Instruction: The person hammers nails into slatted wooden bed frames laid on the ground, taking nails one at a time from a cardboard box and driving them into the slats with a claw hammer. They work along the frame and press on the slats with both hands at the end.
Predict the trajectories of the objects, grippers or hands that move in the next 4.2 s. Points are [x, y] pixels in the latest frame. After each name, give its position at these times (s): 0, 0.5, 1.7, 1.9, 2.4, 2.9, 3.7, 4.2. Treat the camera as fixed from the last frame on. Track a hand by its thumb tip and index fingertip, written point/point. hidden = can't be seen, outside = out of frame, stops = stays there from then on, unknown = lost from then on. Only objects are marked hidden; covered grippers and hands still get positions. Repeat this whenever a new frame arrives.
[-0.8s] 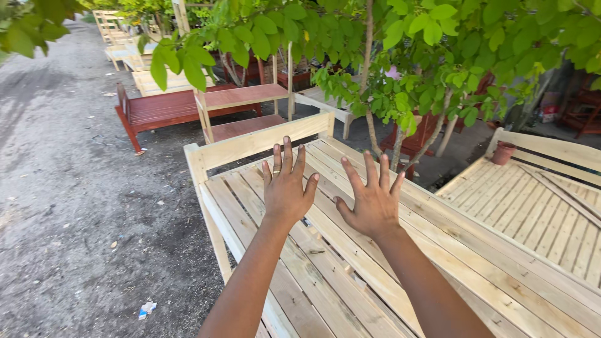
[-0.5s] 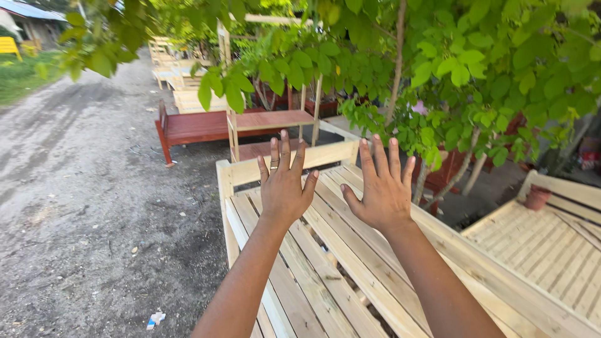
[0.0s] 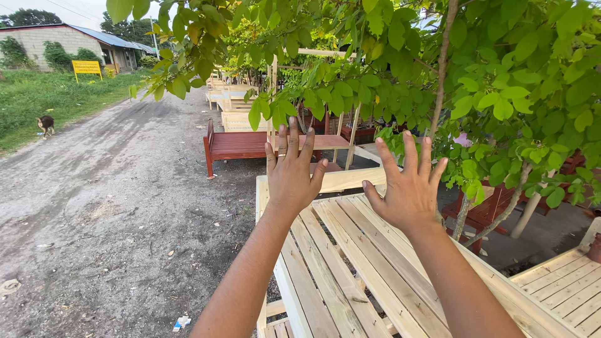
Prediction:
left hand: [324, 161]/[310, 128] [330, 169]/[316, 136] outside outside outside outside outside/[386, 305] outside
right hand: [365, 185]/[380, 139] [370, 204]/[386, 161] outside outside outside outside outside outside

